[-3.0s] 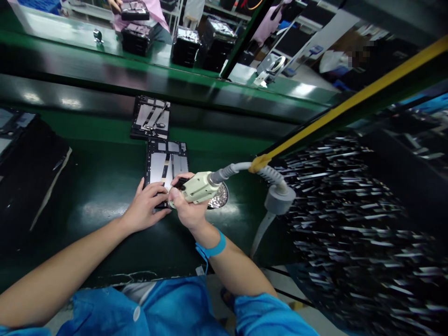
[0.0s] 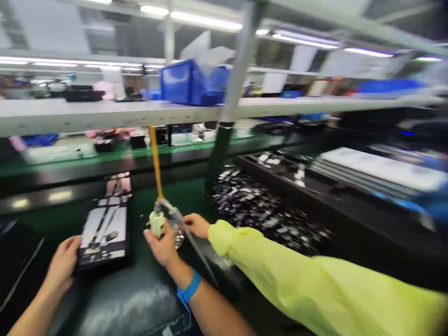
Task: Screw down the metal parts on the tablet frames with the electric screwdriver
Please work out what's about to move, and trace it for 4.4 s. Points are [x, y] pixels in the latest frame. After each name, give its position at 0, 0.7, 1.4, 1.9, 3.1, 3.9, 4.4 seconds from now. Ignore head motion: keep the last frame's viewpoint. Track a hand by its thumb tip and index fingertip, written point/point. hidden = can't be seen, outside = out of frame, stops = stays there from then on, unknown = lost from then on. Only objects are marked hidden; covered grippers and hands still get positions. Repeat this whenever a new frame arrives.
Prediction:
pale green electric screwdriver: [158, 224] [140, 207] [140, 207] [140, 207] [140, 207] [147, 208] [147, 207]
black tablet frame with silver plate: [105, 231] [106, 265] [110, 264] [112, 259] [116, 247] [122, 226] [122, 226]
left hand: [81, 234]/[80, 239] [96, 327]/[101, 289] [96, 314]/[98, 291] [108, 297]/[117, 293] [119, 288]/[127, 283] [124, 262]/[131, 259] [125, 261]/[130, 257]
right hand: [145, 232]/[148, 224] [132, 295]/[133, 279] [143, 296]/[144, 275] [143, 281]/[146, 271] [150, 235]/[164, 209] [147, 212]/[150, 207] [146, 212]/[151, 206]

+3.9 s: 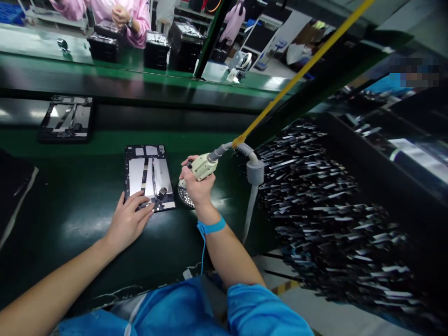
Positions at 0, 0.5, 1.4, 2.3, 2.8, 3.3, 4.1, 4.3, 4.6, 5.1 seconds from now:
pale green electric screwdriver: [202, 167] [201, 166] [172, 187] [210, 171] [203, 168] [204, 168] [164, 188] [161, 189] stops
black tablet frame with silver plate: [149, 177] [149, 177] [143, 173] [148, 175] [148, 174] [148, 175] [142, 172] stops
left hand: [148, 211]/[154, 209] [148, 211]/[154, 207] [151, 207]/[156, 202] [150, 207]/[156, 204] [149, 207]/[155, 204] [149, 207]/[155, 203] [152, 209]/[155, 199] stops
right hand: [183, 166]/[187, 160] [183, 166]/[188, 159] [159, 190]/[163, 179] [191, 167]/[195, 162] [184, 167]/[189, 162] [186, 167]/[191, 162] [151, 190]/[154, 178] [147, 191]/[151, 179] [148, 191]/[153, 179] [145, 194]/[150, 183]

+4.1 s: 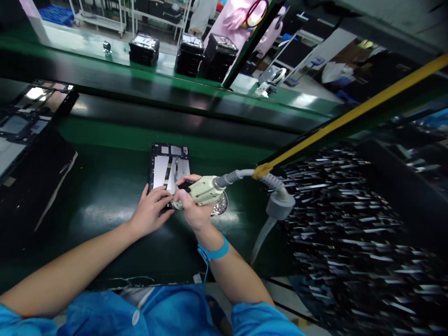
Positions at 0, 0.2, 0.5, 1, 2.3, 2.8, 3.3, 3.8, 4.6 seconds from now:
pale green electric screwdriver: [204, 190] [200, 191] [200, 191] [197, 193] [202, 192] [197, 193] [221, 190] [208, 186] [222, 171]
black tablet frame with silver plate: [169, 172] [169, 171] [168, 171] [169, 172] [164, 171] [167, 171] [192, 161] [170, 121] [78, 74]
left hand: [171, 208]/[175, 200] [170, 208]/[175, 200] [170, 208]/[175, 200] [169, 208]/[174, 200] [171, 208]/[175, 200] [169, 208]/[174, 201] [167, 189]/[171, 181] [156, 148]/[155, 140] [168, 178]/[170, 174]
right hand: [179, 190]/[184, 179] [175, 191]/[180, 179] [176, 190]/[182, 179] [172, 193]/[178, 183] [178, 190]/[182, 181] [172, 192]/[176, 183] [190, 187]/[194, 179] [185, 188]/[188, 181] [203, 184]/[210, 174]

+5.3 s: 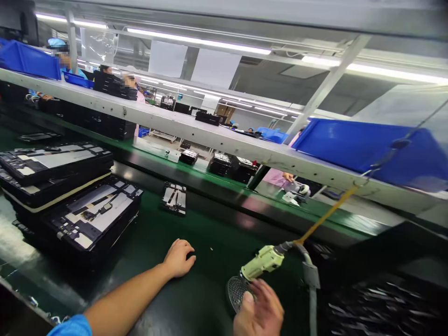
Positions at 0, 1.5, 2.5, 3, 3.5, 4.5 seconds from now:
left hand: [195, 259]/[196, 255] [192, 243]/[194, 252] unknown
right hand: [242, 289]/[252, 282] [191, 244]/[184, 253] unknown

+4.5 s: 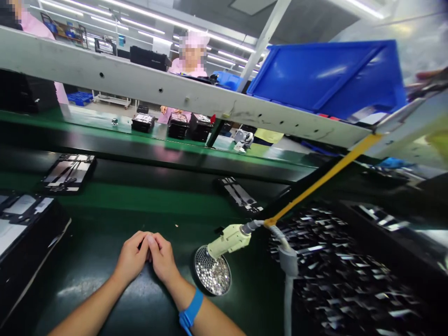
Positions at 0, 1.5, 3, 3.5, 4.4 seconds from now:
right hand: [149, 236]/[144, 245] [136, 266]/[131, 248] [137, 258]/[151, 221] stops

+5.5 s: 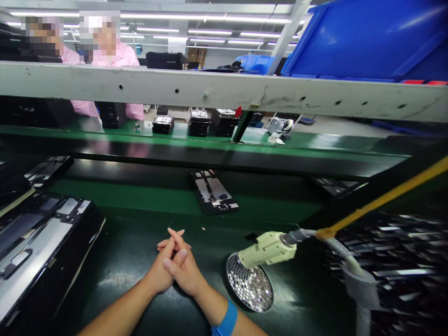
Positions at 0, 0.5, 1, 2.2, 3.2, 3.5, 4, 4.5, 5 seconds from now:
black tablet frame with silver plate: [214, 191] [214, 191] [214, 191] [214, 191] [214, 191] [214, 191] [177, 190] [191, 225] hidden
left hand: [185, 249]/[183, 231] [184, 249]/[185, 236] [184, 250]/[184, 237] [184, 249]/[184, 236] [184, 249]/[184, 236] [174, 240]/[166, 220] [154, 190]/[149, 188] [149, 206]/[144, 210] [148, 302]/[147, 287]
right hand: [164, 262]/[168, 230] [163, 262]/[166, 234] [163, 263]/[165, 234] [163, 262]/[166, 235] [163, 262]/[166, 235] [168, 251]/[174, 226] [161, 251]/[159, 255] [150, 279]/[148, 283] outside

